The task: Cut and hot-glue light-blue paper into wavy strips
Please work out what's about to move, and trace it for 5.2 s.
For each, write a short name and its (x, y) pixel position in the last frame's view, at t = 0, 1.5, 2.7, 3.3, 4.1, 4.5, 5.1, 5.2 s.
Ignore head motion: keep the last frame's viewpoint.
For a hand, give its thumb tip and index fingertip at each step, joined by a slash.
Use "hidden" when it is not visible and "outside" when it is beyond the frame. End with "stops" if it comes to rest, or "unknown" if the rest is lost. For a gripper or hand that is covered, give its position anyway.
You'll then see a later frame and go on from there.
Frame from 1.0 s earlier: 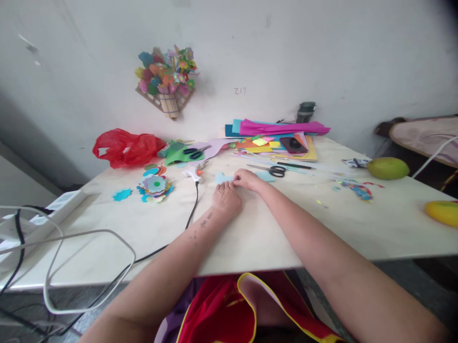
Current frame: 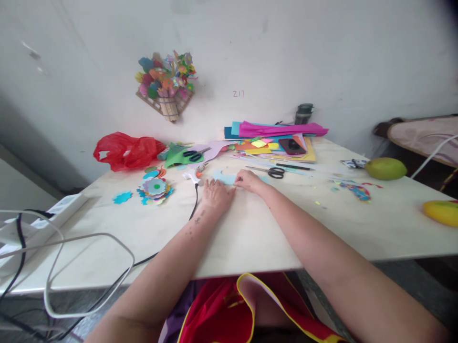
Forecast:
left hand: (234, 188)/(224, 186) (232, 188)/(222, 182) (227, 187)/(222, 184) (239, 190)/(232, 184) (235, 187)/(230, 181) (238, 188)/(234, 183) stops
right hand: (235, 184)/(236, 185) (229, 180)/(221, 175) (234, 182)/(237, 184) (235, 183)/(237, 184) (235, 181)/(239, 183) (238, 183)/(240, 185) (241, 184)/(244, 183) (240, 184)/(244, 183)

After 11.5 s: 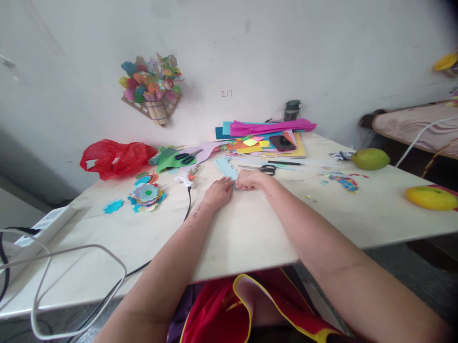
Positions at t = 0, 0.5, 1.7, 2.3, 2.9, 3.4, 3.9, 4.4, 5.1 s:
left hand: (231, 187)/(234, 182) (231, 186)/(235, 184) (234, 186)/(237, 183) (235, 186)/(226, 173) (224, 186)/(226, 178) (225, 185)/(226, 178) (223, 182)/(227, 183) (226, 172)/(225, 178) (217, 172)/(214, 178)
right hand: (237, 189)/(240, 188) (237, 190)/(238, 191) (238, 188)/(238, 190) (234, 181)/(231, 180) (241, 187)/(232, 185) (239, 182)/(236, 183) (236, 179)/(234, 181) (237, 164)/(237, 167) (226, 167)/(229, 169)

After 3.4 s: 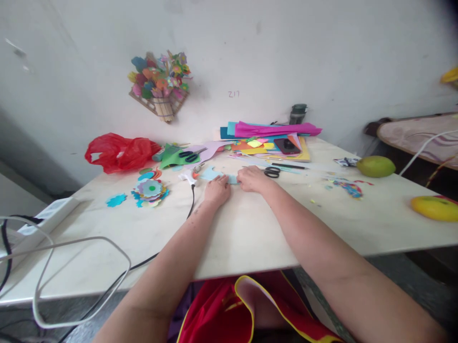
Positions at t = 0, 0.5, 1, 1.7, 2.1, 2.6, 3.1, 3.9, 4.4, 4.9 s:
light-blue wavy paper strip: (233, 179) (232, 178) (235, 168) (229, 177) (233, 179) (233, 184) (233, 189) (230, 195) (233, 193) (236, 190)
left hand: (228, 185)/(230, 178) (227, 182)/(230, 183) (230, 172)/(229, 178) (222, 171)/(218, 177) (228, 178)/(223, 181) (228, 176)/(224, 180) (228, 175)/(225, 180) (230, 182)/(228, 184) (234, 188)/(230, 189) (231, 187)/(231, 186)
right hand: (243, 183)/(239, 184) (240, 179)/(237, 181) (242, 165)/(242, 167) (231, 167)/(233, 169) (229, 176)/(237, 178) (230, 167)/(236, 174) (228, 169)/(235, 174) (239, 168)/(239, 172) (243, 174)/(247, 173) (243, 181)/(242, 181)

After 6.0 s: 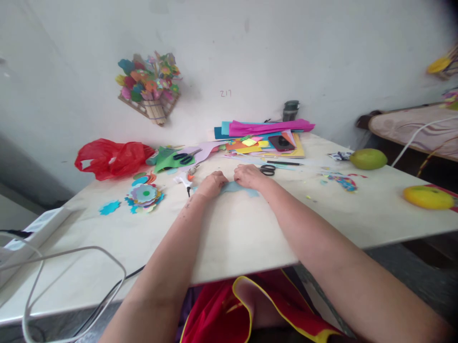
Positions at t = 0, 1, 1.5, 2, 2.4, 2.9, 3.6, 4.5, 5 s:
light-blue wavy paper strip: (230, 187) (231, 187) (233, 187) (234, 186) (236, 185) (237, 182) stops
left hand: (222, 184)/(231, 185) (220, 186)/(228, 189) (228, 189)/(233, 185) (231, 185)/(231, 185) (235, 186)/(234, 179) (238, 187)/(235, 182) stops
right hand: (238, 179)/(235, 181) (237, 179)/(232, 183) (238, 181)/(233, 183) (239, 178)/(236, 181) (237, 178)/(237, 180) (243, 175)/(241, 178) (250, 177)/(247, 177) (244, 176)/(242, 178) (243, 175)/(242, 179)

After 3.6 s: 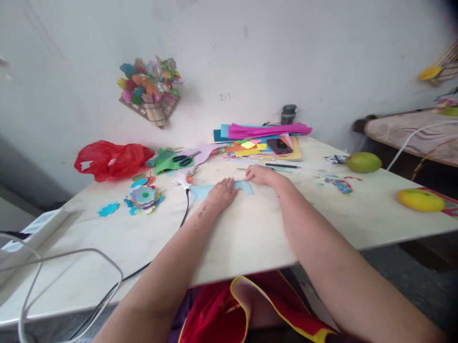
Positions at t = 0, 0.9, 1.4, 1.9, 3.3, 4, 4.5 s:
right hand: (249, 179)/(245, 180) (243, 178)/(241, 180) (241, 177)/(241, 181) (247, 177)/(242, 177) (247, 177)/(242, 179) (241, 176)/(238, 173) (245, 176)/(238, 174)

